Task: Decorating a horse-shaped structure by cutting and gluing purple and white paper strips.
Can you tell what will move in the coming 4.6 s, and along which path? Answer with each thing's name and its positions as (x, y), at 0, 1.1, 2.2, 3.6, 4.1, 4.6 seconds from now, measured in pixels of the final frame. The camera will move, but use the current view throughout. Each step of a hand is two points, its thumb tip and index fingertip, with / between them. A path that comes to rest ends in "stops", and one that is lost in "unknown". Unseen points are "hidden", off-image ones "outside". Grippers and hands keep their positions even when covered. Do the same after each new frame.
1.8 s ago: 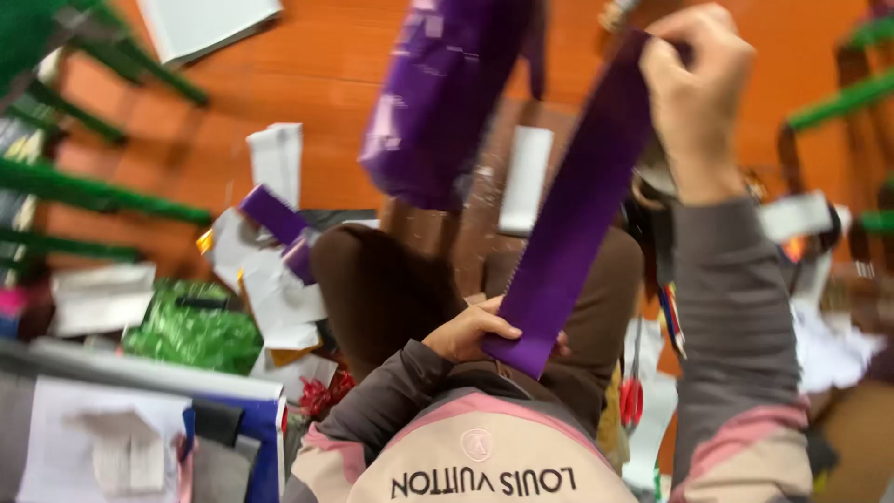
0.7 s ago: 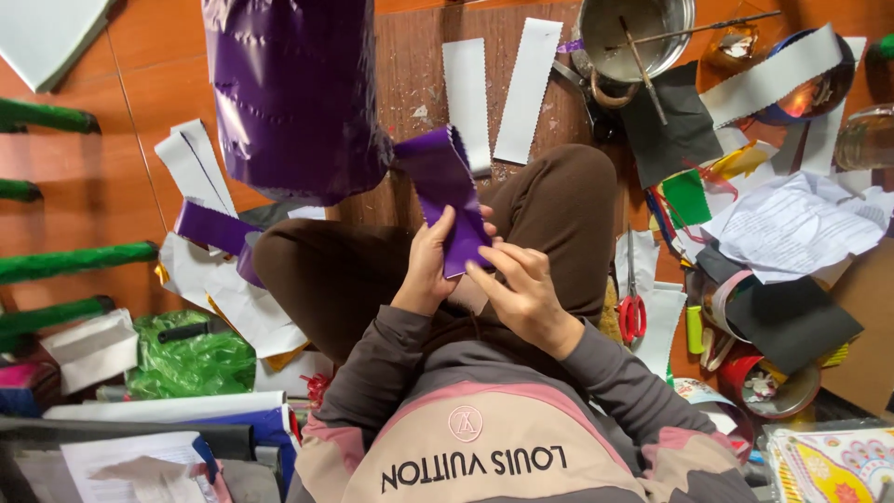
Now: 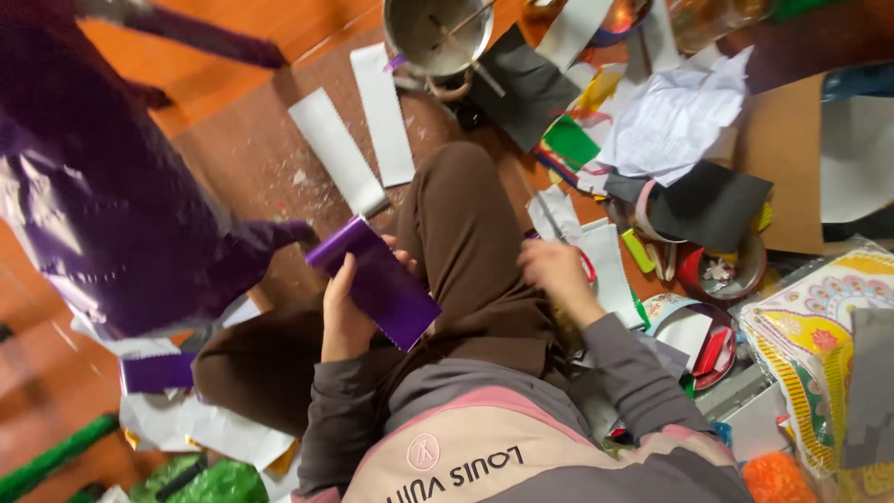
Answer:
purple paper strip with white back: (377, 284) (350, 315) (375, 251) (360, 248) (378, 259) (351, 261)
red-handled scissors: (570, 251) (485, 320) (362, 247) (446, 279) (444, 276) (521, 245)
left hand: (351, 255)/(388, 242) (316, 275)/(359, 234) (364, 258)/(334, 227) (360, 249)/(363, 232) (372, 260)/(380, 239) (315, 238)/(345, 224)
right hand: (538, 252)/(525, 248) (505, 336)/(481, 329) (382, 251)/(365, 234) (472, 280)/(433, 297) (439, 277)/(444, 291) (496, 240)/(502, 230)

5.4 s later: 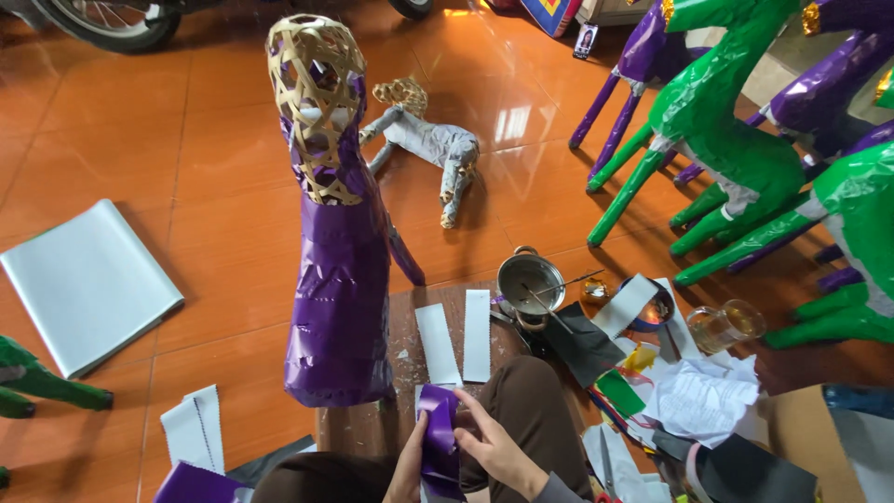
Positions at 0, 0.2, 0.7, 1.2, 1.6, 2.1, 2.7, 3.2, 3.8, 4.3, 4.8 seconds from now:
purple paper strip with white back: (440, 440) (446, 435) (449, 439) (424, 452) (446, 443) (549, 390) (589, 364) (446, 414) (438, 419) (431, 414) (430, 412)
wooden glue stick: (548, 310) (548, 310) (548, 310) (548, 310) (548, 310) (548, 310) (548, 310) (548, 310) (516, 318) (514, 306) (512, 301)
left hand: (428, 409)/(460, 416) (435, 409)/(467, 418) (428, 407)/(472, 428) (432, 428)/(435, 436) (447, 420)/(436, 420) (481, 437)/(483, 422) (468, 426)/(471, 416) (431, 430)/(435, 421) (438, 424)/(434, 422) (419, 418)/(411, 417) (421, 413)/(414, 414)
right hand: (454, 427)/(451, 389) (444, 451)/(459, 385) (491, 384)/(495, 384) (462, 439)/(452, 443) (452, 430)/(450, 433) (560, 394)/(560, 390) (590, 381)/(594, 387) (515, 351)/(513, 359) (522, 342)/(523, 340) (521, 341)/(521, 328) (515, 333)/(511, 321)

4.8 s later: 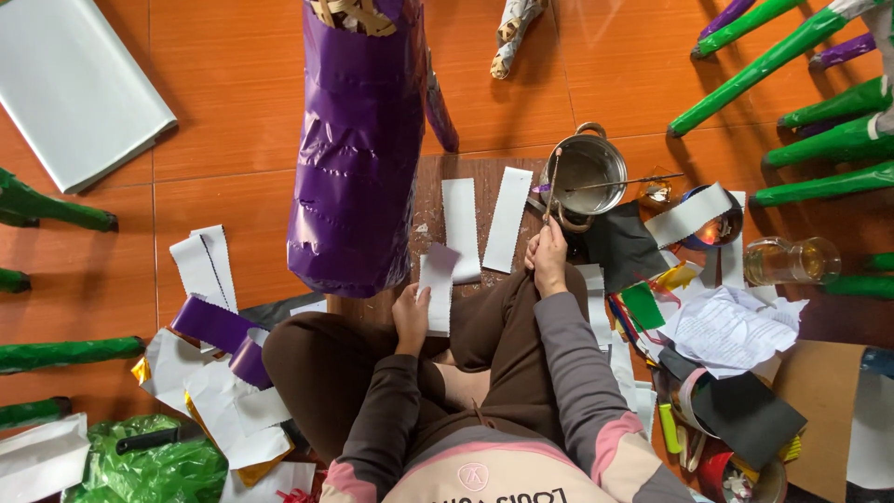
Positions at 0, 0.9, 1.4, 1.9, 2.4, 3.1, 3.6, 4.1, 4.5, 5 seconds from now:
purple paper strip with white back: (436, 288) (432, 279) (434, 280) (425, 275) (429, 280) (434, 285) (400, 278) (310, 256) outside (495, 259)
wooden glue stick: (552, 189) (479, 299) (451, 288) (451, 336) (617, 224) (609, 200) stops
right hand: (546, 226)/(544, 212) (499, 309)/(486, 297) (477, 322)/(464, 295) (484, 364)/(472, 351) (650, 253)/(655, 239) (596, 328)/(604, 337) unknown

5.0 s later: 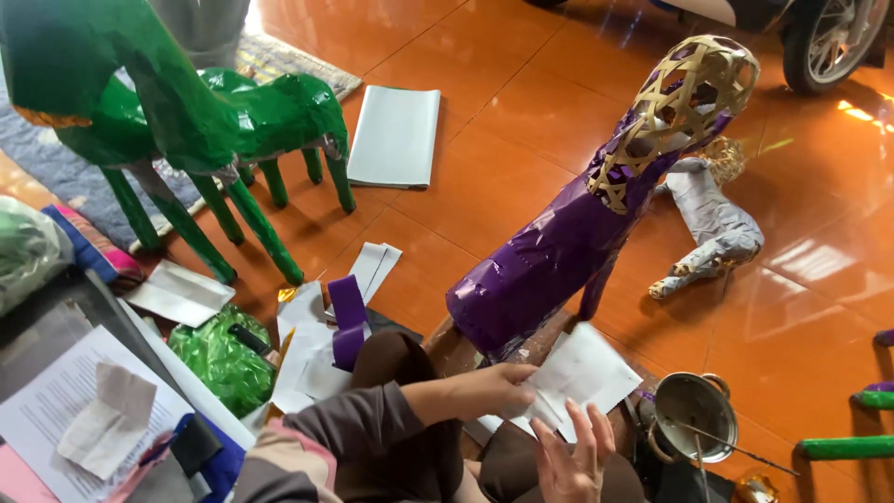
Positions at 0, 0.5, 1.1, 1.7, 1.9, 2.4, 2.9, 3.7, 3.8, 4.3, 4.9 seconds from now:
purple paper strip with white back: (580, 380) (519, 426) (585, 287) (605, 197) (606, 197) (605, 201) (610, 198) (600, 200) (603, 205) (619, 200) (619, 200)
left hand: (531, 398)/(553, 385) (531, 402)/(528, 399) (518, 274)/(516, 268) (568, 155)/(573, 164) (584, 153)/(586, 163) (593, 152)/(592, 164) (605, 136)/(615, 167) (609, 137)/(616, 164) (592, 149)/(610, 147) (446, 307)/(466, 344) (518, 432)/(515, 433)
right hand: (529, 435)/(534, 422) (536, 417)/(547, 403) (645, 311)/(640, 309) (653, 206)/(644, 219) (643, 209)/(639, 222) (641, 211)/(640, 216) (653, 200)/(650, 205) (646, 218)/(650, 201) (644, 232)/(656, 217) (531, 419)/(530, 422) (527, 425)/(531, 432)

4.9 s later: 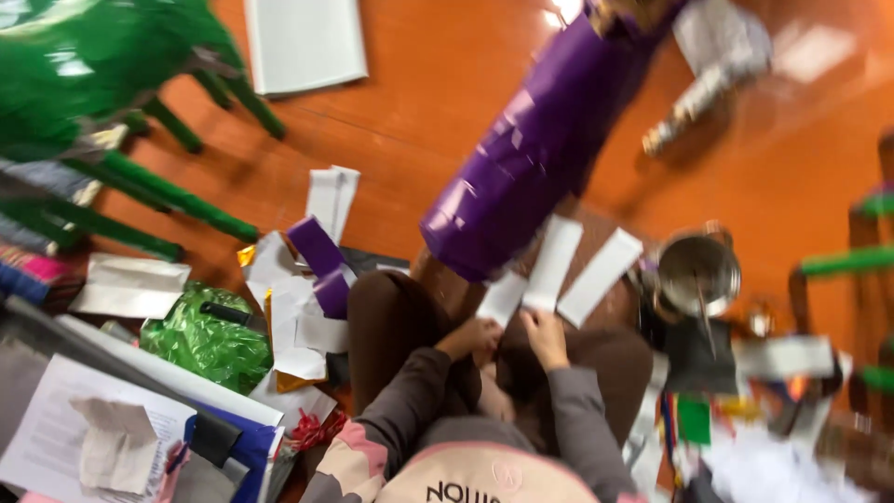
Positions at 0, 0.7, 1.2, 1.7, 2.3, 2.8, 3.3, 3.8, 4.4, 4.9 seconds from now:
purple paper strip with white back: (500, 302) (496, 299) (492, 298) (488, 296) (489, 289) (494, 282) (494, 288) (498, 291) (496, 289) (488, 287)
wooden glue stick: (704, 314) (704, 314) hidden hidden (670, 287) (650, 273) (520, 286) (516, 328) (515, 343) (501, 271)
left hand: (513, 318)/(511, 318) (485, 306)/(488, 292) unknown
right hand: (520, 312)/(526, 315) (489, 327)/(484, 319) unknown

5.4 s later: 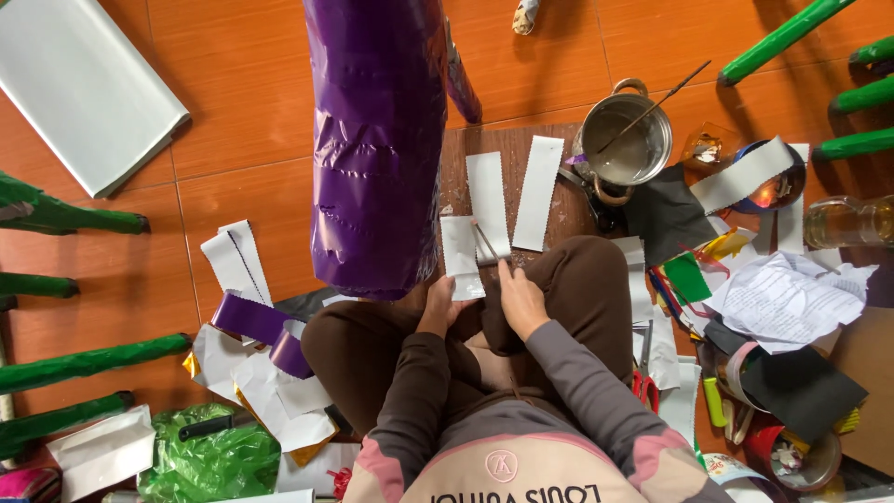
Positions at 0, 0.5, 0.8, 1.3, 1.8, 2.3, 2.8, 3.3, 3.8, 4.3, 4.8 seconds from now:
purple paper strip with white back: (462, 257) (460, 260) (477, 261) (485, 248) (507, 285) (323, 83) outside outside outside outside outside
wooden glue stick: (487, 245) (511, 236) (607, 180) (631, 185) stops
left hand: (455, 274)/(457, 269) (456, 272)/(456, 266) (466, 257)/(472, 246) (465, 242)/(475, 230) (478, 260)/(485, 256) (195, 35)/(192, 23) outside outside outside outside outside
right hand: (512, 285)/(502, 261) (527, 265)/(522, 241) (607, 211)/(606, 193) (524, 275)/(505, 274) (515, 262)/(516, 250) (412, 127)/(423, 120) outside outside outside outside outside

